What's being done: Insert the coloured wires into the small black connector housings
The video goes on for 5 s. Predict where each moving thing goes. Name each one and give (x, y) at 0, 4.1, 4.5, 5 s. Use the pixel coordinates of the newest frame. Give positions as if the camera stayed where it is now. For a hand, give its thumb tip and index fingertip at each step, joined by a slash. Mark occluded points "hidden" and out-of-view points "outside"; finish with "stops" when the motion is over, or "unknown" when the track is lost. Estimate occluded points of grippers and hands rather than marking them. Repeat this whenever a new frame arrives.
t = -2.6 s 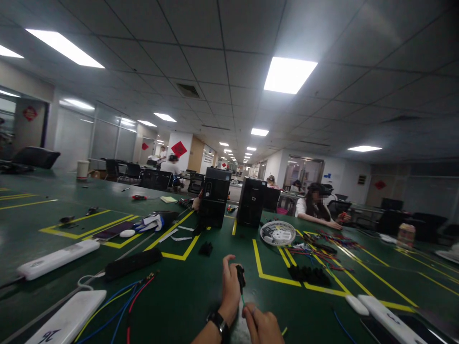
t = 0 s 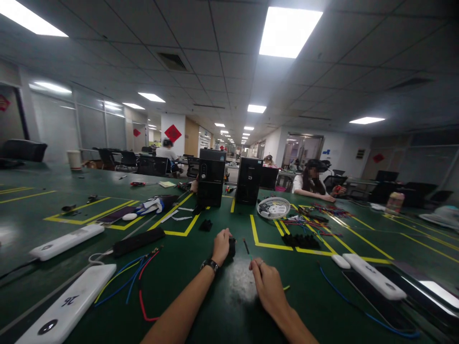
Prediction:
black connector housing: (232, 247) (216, 226) stops
green wire with yellow end: (263, 279) (245, 273) (215, 279) (164, 288)
left hand: (228, 229)/(232, 237) (222, 223)/(216, 219) (220, 205)/(218, 197) (268, 246)/(264, 230)
right hand: (253, 263)/(249, 272) (243, 269)/(239, 281) (173, 261)/(180, 249) (314, 272)/(313, 264)

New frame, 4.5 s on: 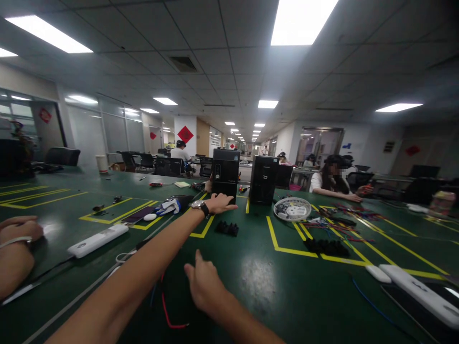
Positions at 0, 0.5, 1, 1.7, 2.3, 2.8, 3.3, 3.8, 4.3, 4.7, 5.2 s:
green wire with yellow end: (237, 291) (185, 297) stops
black connector housing: hidden hidden (315, 247) (272, 266) (266, 260) (266, 260) (270, 263) (270, 263) (269, 261) stops
blue wire: (378, 310) (378, 310) outside (354, 319) (319, 308) (313, 306) (315, 306) (318, 312) (323, 312) (325, 317) (314, 316)
left hand: (237, 207)/(234, 199) (291, 252)/(284, 234) (321, 255)/(314, 246) (273, 256)/(271, 250) (258, 249)/(262, 246) (259, 249)/(268, 246) (267, 249)/(273, 254) (266, 252)/(269, 254) (265, 248)/(267, 248) (264, 249)/(268, 250) (261, 249)/(262, 245)
right hand: (192, 266)/(199, 253) (348, 285)/(346, 276) (363, 293)/(354, 290) (301, 264)/(296, 262) (280, 268)/(272, 259) (276, 270)/(270, 258) (278, 272)/(269, 259) (276, 273)/(268, 257) (276, 277)/(270, 256) (280, 271)/(276, 282) (272, 275)/(267, 283)

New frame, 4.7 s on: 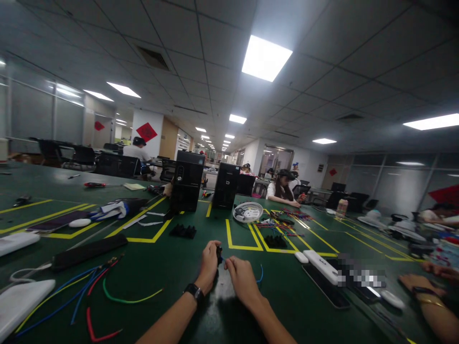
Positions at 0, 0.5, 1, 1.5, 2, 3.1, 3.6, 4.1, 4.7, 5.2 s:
black connector housing: (219, 254) (219, 253) (219, 250) (220, 255) (220, 253) (211, 250) (215, 254) (214, 239) (202, 232) (202, 232)
blue wire: (255, 283) (249, 287) (253, 284) (251, 288) (246, 286) (248, 286) (232, 296) (229, 293) hidden hidden
left hand: (217, 243)/(221, 244) (215, 244)/(216, 241) (215, 241)/(216, 240) (215, 243)/(217, 240) (215, 246)/(215, 241) (205, 236)/(205, 234) (207, 233)/(211, 238) (229, 306)/(227, 291) (223, 297)/(216, 297) (221, 299)/(218, 299)
right hand: (229, 259)/(224, 270) (221, 264)/(217, 273) (227, 259)/(222, 272) (223, 263)/(220, 277) (219, 267)/(215, 278) (222, 266)/(218, 281) (213, 264)/(212, 239) (210, 243)/(211, 230) (199, 233)/(201, 221) (198, 232)/(200, 220)

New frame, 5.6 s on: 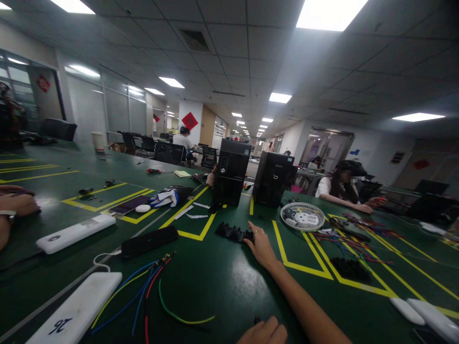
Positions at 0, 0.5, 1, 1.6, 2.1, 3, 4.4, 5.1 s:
green wire with yellow end: (179, 319) (179, 319) (179, 319) (179, 343) outside outside hidden outside
blue wire: hidden (248, 321) (200, 305) (190, 330) hidden hidden hidden hidden
bunch of coloured wires: (138, 295) (138, 295) (138, 295) (156, 318) (159, 303) outside outside outside
black connector housing: hidden hidden hidden hidden hidden hidden (297, 287) (276, 293)
right hand: (247, 239)/(248, 222) (243, 276)/(240, 271) (190, 291)/(189, 286) (160, 298)/(174, 287) (160, 308)/(166, 279) outside (402, 304)/(397, 303) (415, 313)/(404, 305)

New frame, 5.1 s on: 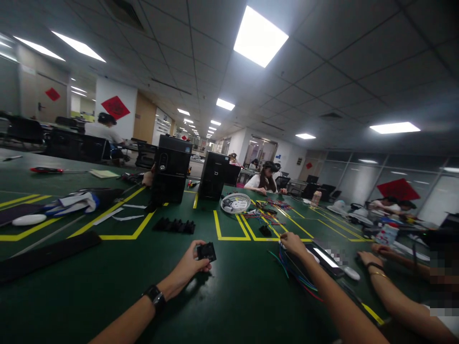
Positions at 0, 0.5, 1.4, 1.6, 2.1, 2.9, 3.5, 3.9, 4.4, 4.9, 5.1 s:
black connector housing: (206, 252) (207, 254) (201, 249) (195, 245) (190, 244) (193, 243) (194, 244) (195, 243) (195, 246) (196, 248) (198, 250)
blue wire: hidden (291, 260) (313, 248) (257, 285) (242, 249) (225, 264) (226, 264) (228, 265) (228, 266) (224, 268) (228, 267)
left hand: (211, 260)/(206, 244) (211, 262)/(208, 246) (207, 256)/(201, 238) (202, 254)/(195, 234) (191, 246)/(187, 232) (197, 251)/(195, 233) (199, 249)/(196, 233) (200, 249)/(197, 233) (200, 252)/(197, 235) (192, 234)/(199, 236) (197, 237)/(204, 239)
right hand: (283, 240)/(280, 239) (284, 255)/(282, 253) (297, 212)/(293, 210) (243, 233)/(236, 226) (228, 220)/(225, 213) (206, 257)/(200, 240) (205, 257)/(201, 239) (206, 258)/(200, 243) (206, 261)/(199, 244) (204, 257)/(198, 242) (207, 255)/(204, 248)

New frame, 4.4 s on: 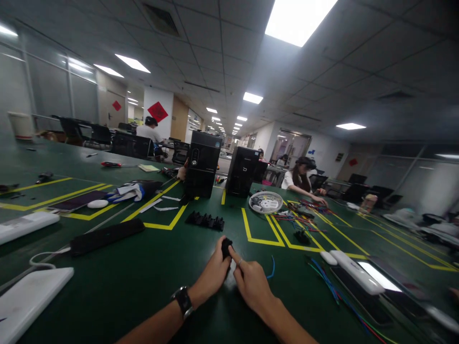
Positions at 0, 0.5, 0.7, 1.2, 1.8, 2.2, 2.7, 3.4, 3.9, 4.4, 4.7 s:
blue wire: (264, 278) (261, 281) (265, 279) (267, 285) (261, 291) (261, 290) (261, 282) (260, 289) (265, 289) (261, 291) (260, 292)
left hand: (233, 256)/(228, 236) (224, 234)/(230, 236) (228, 238)/(235, 240) unknown
right hand: (238, 267)/(231, 246) (237, 263)/(231, 245) (240, 261)/(237, 252) (237, 259)/(233, 271) (228, 265)/(221, 274) (231, 263)/(226, 270) (233, 263)/(231, 267) (235, 261)/(229, 274) (237, 258)/(231, 271) (229, 262)/(224, 273) (229, 263)/(224, 276)

